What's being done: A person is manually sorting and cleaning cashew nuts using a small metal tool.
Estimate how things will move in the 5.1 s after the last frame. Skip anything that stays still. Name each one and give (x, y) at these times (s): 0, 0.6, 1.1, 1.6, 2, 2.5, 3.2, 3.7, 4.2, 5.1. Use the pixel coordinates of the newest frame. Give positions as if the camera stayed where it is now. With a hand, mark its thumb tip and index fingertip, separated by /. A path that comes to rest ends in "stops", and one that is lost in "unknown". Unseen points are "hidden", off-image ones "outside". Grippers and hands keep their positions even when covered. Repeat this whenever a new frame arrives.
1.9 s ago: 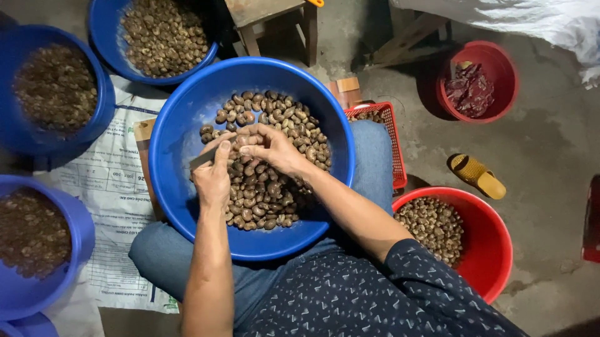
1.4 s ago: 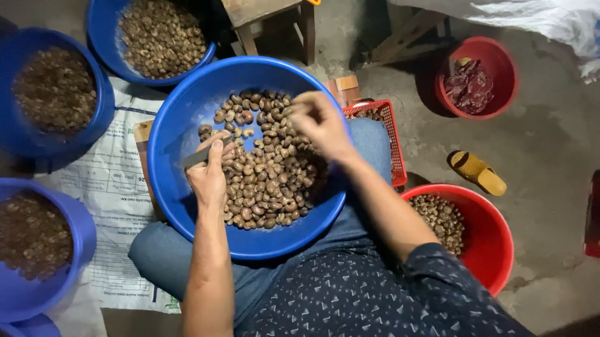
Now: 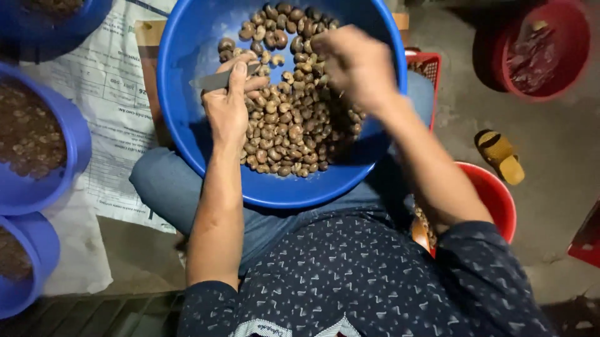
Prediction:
small metal knife: (221, 80) (228, 78) (234, 84) (233, 85) (233, 87) (234, 88) (235, 88) (227, 86) (222, 85) (198, 75)
brown cashew nut: hidden (265, 66) (269, 73) (269, 75) (270, 77) (270, 81) (273, 79) (328, 65) hidden hidden
left hand: (241, 66)/(247, 56) (245, 66)/(248, 55) (255, 72)/(260, 63) (253, 73)/(257, 63) (256, 76)/(260, 68) (259, 76)/(263, 68) (260, 78)/(264, 71) (247, 74)/(254, 65) (244, 73)/(250, 64) (221, 68)/(225, 62)
right hand: (334, 58)/(318, 40) (267, 78)/(267, 70) (272, 82)/(269, 61) (273, 83)/(268, 62) (273, 84)/(267, 66) (274, 88)/(269, 68) (274, 88)/(272, 69) (323, 74)/(325, 51) (452, 169)/(460, 171) (294, 59)/(279, 31)

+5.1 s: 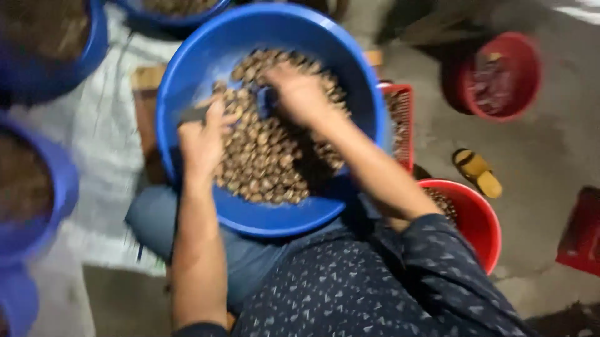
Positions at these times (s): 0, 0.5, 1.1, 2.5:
small metal knife: (197, 113) (206, 117) (221, 125) (219, 122)
left hand: (219, 106)/(222, 101) (225, 107)/(229, 100) (240, 112)/(243, 102) (237, 114)/(241, 107)
right hand: (283, 96)/(268, 72) (262, 87)/(263, 83) (259, 118)/(251, 106) (262, 118)/(256, 103)

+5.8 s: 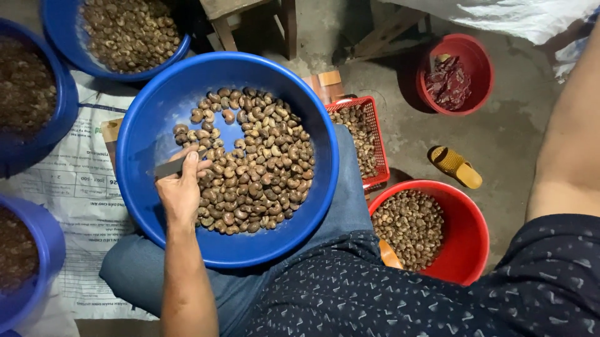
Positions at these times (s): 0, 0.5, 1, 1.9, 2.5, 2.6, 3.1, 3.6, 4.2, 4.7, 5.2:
small metal knife: (175, 166) (177, 166) (182, 163) (189, 160) (184, 163) (183, 163) (181, 165) (184, 164) (181, 164) (184, 163) (172, 162)
brown cashew nut: hidden hidden hidden hidden (212, 147) (211, 146) (215, 144) (218, 145) (215, 148) (218, 143) (272, 125)
left hand: (191, 154)/(193, 147) (193, 155)/(196, 148) (200, 156)/(201, 147) (203, 153)/(202, 146) (201, 147)/(203, 140) (200, 147)/(202, 140) (199, 149)/(202, 140) (199, 150)/(203, 142) (202, 149)/(203, 141) (207, 150)/(207, 141) (188, 149)/(192, 142)

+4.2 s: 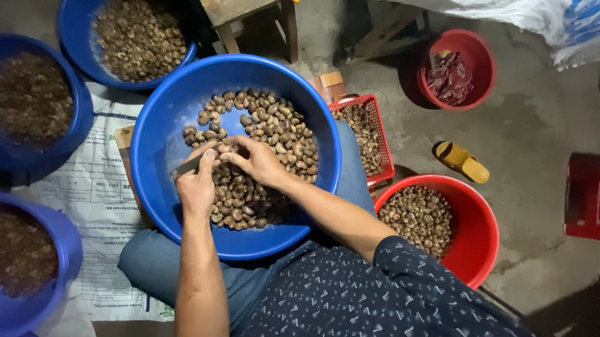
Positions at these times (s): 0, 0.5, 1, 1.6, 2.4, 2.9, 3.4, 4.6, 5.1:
brown cashew nut: (223, 150) (225, 145) (277, 126) hidden hidden hidden hidden hidden hidden
left hand: (210, 151)/(211, 143) (215, 151)/(215, 143) (197, 151)/(201, 145) (202, 154)/(205, 148) (206, 152)/(209, 146) (206, 151)/(209, 144) (207, 153)/(210, 147) (208, 148)/(210, 142) (201, 146)/(202, 137)
right hand: (226, 158)/(224, 142) (228, 148)/(222, 143) (285, 124)/(282, 116) (432, 205)/(440, 197) unknown

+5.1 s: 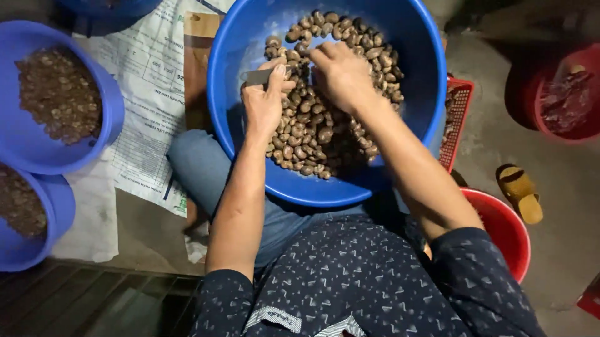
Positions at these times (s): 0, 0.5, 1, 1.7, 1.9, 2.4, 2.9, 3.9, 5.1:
small metal knife: (262, 76) (267, 76) (266, 88) (266, 88) (267, 90) (270, 87) (267, 89) (272, 90) (244, 85)
left hand: (281, 71)/(284, 62) (285, 72)/(287, 64) (291, 81)/(296, 73) (290, 79)/(294, 71) (293, 80)/(296, 74) (291, 79)/(293, 74) (287, 80)/(291, 76) (293, 83)/(297, 79) (262, 75)/(269, 66)
right hand: (321, 67)/(312, 52) (311, 82)/(314, 75) (306, 82)/(302, 74) (307, 84)/(301, 74) (308, 84)/(301, 73) (303, 91)/(301, 74) (299, 95)/(300, 76) (301, 96)/(303, 77) (462, 207)/(469, 198)

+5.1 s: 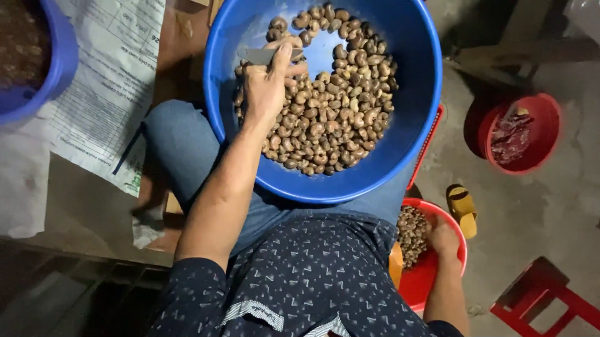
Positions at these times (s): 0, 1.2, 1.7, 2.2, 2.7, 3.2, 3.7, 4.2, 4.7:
small metal knife: (264, 56) (277, 59) (295, 64) (292, 65) (296, 66) (279, 61) (277, 63) (283, 62) (289, 67)
brown cashew nut: hidden (316, 66) (327, 68) (326, 67) (326, 70) (439, 113) hidden hidden hidden
left hand: (287, 51)/(295, 43) (300, 47)/(304, 44) (321, 60)/(323, 53) (318, 60)/(323, 54) (319, 64)/(324, 59) (302, 55)/(308, 44) (299, 59)/(304, 53) (304, 61)/(307, 52) (310, 63)/(314, 60)
right hand: (430, 223)/(436, 215) (314, 74)/(320, 63) (326, 73)/(331, 56) (328, 73)/(330, 57) (327, 75)/(332, 58) (437, 120)/(444, 110) (429, 237)/(439, 237) (396, 98)/(393, 75) (326, 90)/(329, 80)

